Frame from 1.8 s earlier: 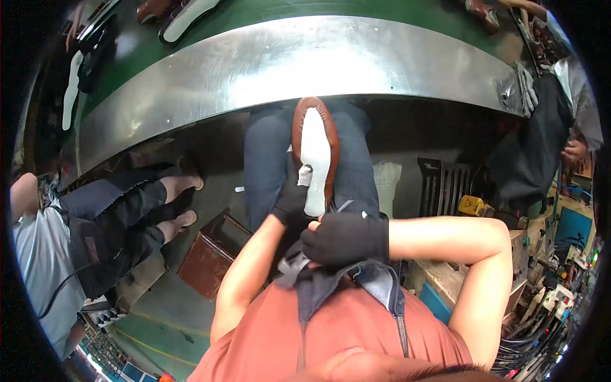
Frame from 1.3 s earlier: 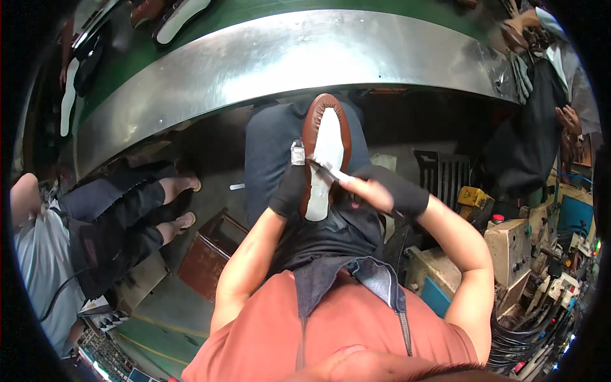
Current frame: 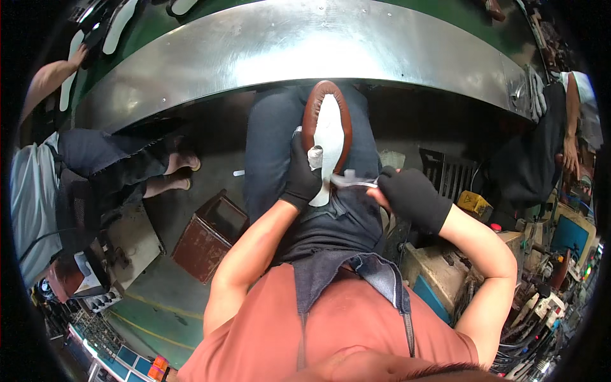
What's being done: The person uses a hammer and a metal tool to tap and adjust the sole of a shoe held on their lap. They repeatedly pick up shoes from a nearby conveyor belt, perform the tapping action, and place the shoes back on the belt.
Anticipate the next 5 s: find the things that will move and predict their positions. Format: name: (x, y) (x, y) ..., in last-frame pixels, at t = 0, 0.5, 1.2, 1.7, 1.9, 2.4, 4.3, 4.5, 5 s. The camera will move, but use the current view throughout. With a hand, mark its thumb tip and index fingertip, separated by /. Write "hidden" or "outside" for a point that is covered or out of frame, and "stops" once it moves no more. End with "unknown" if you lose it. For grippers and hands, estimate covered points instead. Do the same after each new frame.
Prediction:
metal lasting pliers with hammer head: (355, 181) (299, 266) (334, 186) (369, 184) (359, 176) (359, 181) (331, 164) (336, 169) (329, 163)
brown leather shoe: (327, 140) (331, 147) (333, 146) (326, 142) (363, 1) outside outside outside hidden
black leather shoe: (183, 6) (183, 6) (183, 6) (183, 6) (183, 6) (183, 6) (331, 167) (323, 174) (305, 171)
left hand: (321, 155)/(302, 131) (301, 144)/(324, 137) (337, 151)/(321, 129) (336, 146)/(314, 102) (360, 13)/outside (293, 87)/(294, 75) (313, 91)/(336, 107) (317, 108)/(334, 110) (292, 112)/(330, 119)
right hand: (367, 200)/(383, 194) (322, 241)/(338, 224) (365, 204)/(377, 197) (367, 191)/(358, 206) (363, 188)/(356, 202) (364, 189)/(357, 206) (342, 168)/(317, 175) (342, 181)/(330, 199) (331, 179)/(317, 194)

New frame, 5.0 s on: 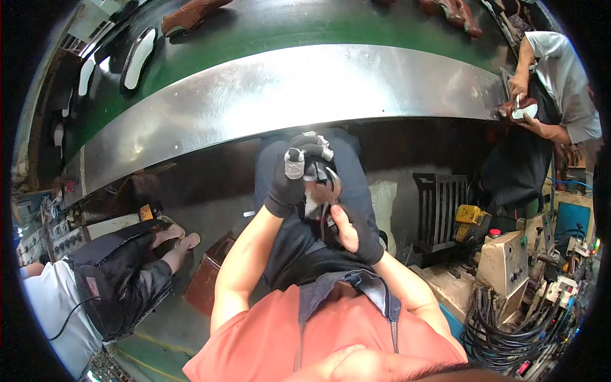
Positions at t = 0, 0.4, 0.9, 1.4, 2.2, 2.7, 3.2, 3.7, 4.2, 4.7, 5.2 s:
metal lasting pliers with hammer head: (330, 196) (344, 259) (354, 279) (354, 199) (354, 186) (342, 182) (346, 185) (359, 221) (328, 286) (385, 220) (328, 230)
black leather shoe: (320, 189) (319, 223) (329, 243) (323, 191) (326, 193) (327, 183) (323, 184) (331, 188) (333, 190) (298, 203) (317, 195)
left hand: (299, 154)/(328, 158) (274, 202)/(329, 191) (321, 206)/(341, 209) (295, 172)/(311, 168) (312, 181)/(310, 177) (327, 200)/(304, 179) (326, 174)/(294, 159) (326, 222)/(310, 208) (334, 245)/(303, 211) (297, 199)/(266, 174) (324, 239)/(289, 215)
right hand: (333, 209)/(323, 224) (339, 264)/(328, 249) (351, 280)/(352, 270) (361, 217)/(355, 233) (365, 195)/(374, 204) (353, 187)/(364, 179) (360, 195)/(385, 187) (364, 225)/(369, 239) (337, 285)/(339, 262) (388, 231)/(389, 240) (342, 240)/(359, 230)

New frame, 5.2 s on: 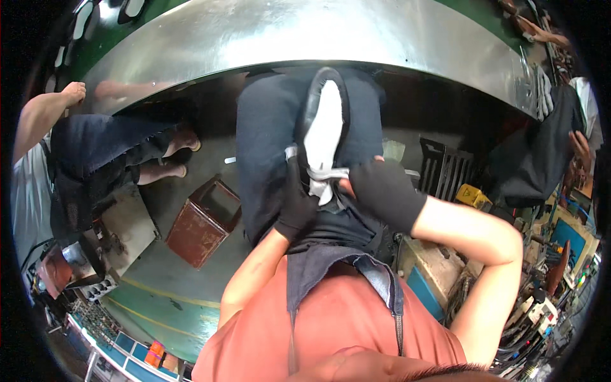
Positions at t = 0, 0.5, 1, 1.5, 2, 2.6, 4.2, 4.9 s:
metal lasting pliers with hammer head: (331, 174) (323, 173) (340, 164) (331, 158) (344, 153) (359, 171) (361, 156) (359, 155)
black leather shoe: (325, 134) (323, 131) (305, 131) (319, 129) (330, 133) (322, 135) outside outside
left hand: (325, 183)/(291, 151) (319, 179)/(288, 145) (302, 161)/(298, 146) (278, 119)/(317, 120) (320, 131)/(321, 115) (303, 132)/(316, 125) (316, 32)/(317, 16) outside
right hand: (344, 187)/(365, 180) (335, 180)/(356, 178) (355, 173)/(372, 171) (348, 168)/(359, 170) (359, 168)/(370, 165) (365, 186)/(368, 189) (367, 162)/(357, 156) (372, 145)/(359, 139)

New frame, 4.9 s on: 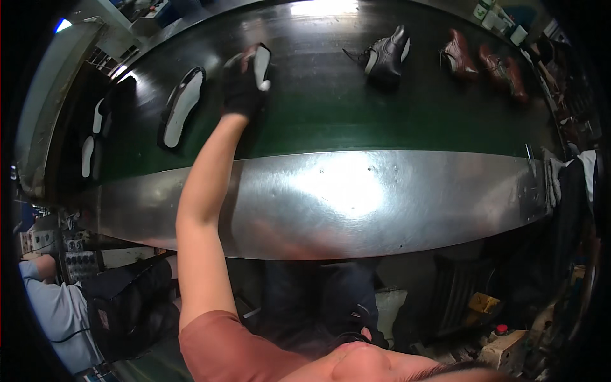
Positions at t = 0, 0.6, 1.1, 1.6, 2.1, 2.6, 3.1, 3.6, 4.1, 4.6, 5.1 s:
metal lasting pliers with hammer head: (361, 317) (365, 311) (337, 314) (329, 327) (325, 310) (326, 320) (336, 376) (340, 343) (339, 316) (337, 310) (316, 348)
brown leather shoe: (254, 65) (222, 232) (285, 375) (296, 367) (287, 375) (277, 379) (309, 362) (303, 328) (312, 316) (305, 320) (308, 321)
left hand: (269, 81)/(254, 61) (232, 202)/(259, 186) (314, 349)/(310, 323) (317, 299)/(325, 290) (292, 293)/(329, 268) (284, 300)/(319, 282) (261, 366)/(312, 337) (287, 301)/(310, 294) (324, 324)/(302, 296) (319, 314)/(300, 290) (326, 320)/(303, 291)
right hand: (372, 311)/(364, 299) (369, 319)/(357, 311) (341, 332)/(335, 324) (332, 343)/(321, 339) (324, 322)/(320, 323) (327, 329)/(318, 339) (331, 374)/(331, 367) (335, 361)/(332, 363) (341, 328)/(344, 330) (347, 323)/(361, 313) (328, 357)/(342, 348)

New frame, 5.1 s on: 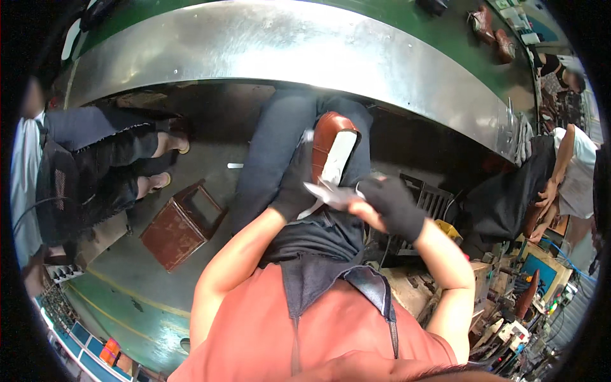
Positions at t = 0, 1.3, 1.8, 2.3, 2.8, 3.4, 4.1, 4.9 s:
metal lasting pliers with hammer head: (334, 196) (331, 207) (341, 161) (340, 157) (328, 188) (364, 208) (327, 184) (348, 188)
brown leather shoe: (331, 158) (329, 167) (320, 164) (310, 164) (320, 165) (290, 168) (313, 149) (317, 151)
left hand: (331, 178)/(310, 142) (324, 212)/(307, 178) (336, 187)/(309, 148) (320, 147)/(307, 127) (325, 208)/(308, 163) (301, 174)/(284, 140) (311, 185)/(303, 156) (311, 171)/(305, 149)
right hand: (351, 204)/(362, 197) (341, 224)/(349, 221) (355, 172)/(373, 174) (354, 163)/(368, 154) (343, 201)/(353, 191) (370, 224)/(367, 234) (341, 190)/(355, 177) (358, 207)/(368, 205)

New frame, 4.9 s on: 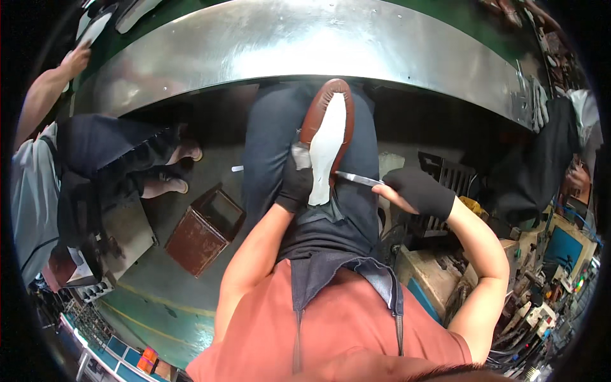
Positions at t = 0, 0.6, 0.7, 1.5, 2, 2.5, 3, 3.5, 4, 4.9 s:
metal lasting pliers with hammer head: (358, 179) (339, 185) (357, 184) (359, 180) (356, 175) (368, 174) (338, 171) (327, 153) (339, 150) (362, 146)
brown leather shoe: (327, 141) (324, 146) (323, 149) outside outside outside outside outside hidden hidden
black leather shoe: outside outside outside outside outside (261, 123) (340, 159) (329, 161) (326, 230) (329, 158)
left hand: (320, 163)/(311, 142) (329, 191)/(325, 160) (328, 186)/(326, 163) (322, 68)/(320, 57) outside (217, 113)/(209, 86) (329, 106)/(336, 109) (305, 101)/(338, 118) (287, 231)/(326, 195) (336, 182)/(306, 150)
right hand: (370, 197)/(381, 193) (357, 189)/(368, 185) (365, 199)/(368, 208) (365, 189)/(358, 208) (362, 190)/(357, 207) (374, 184)/(359, 201) (345, 194)/(328, 203) (327, 179)/(325, 181) (343, 259)/(338, 242) (373, 157)/(374, 168)

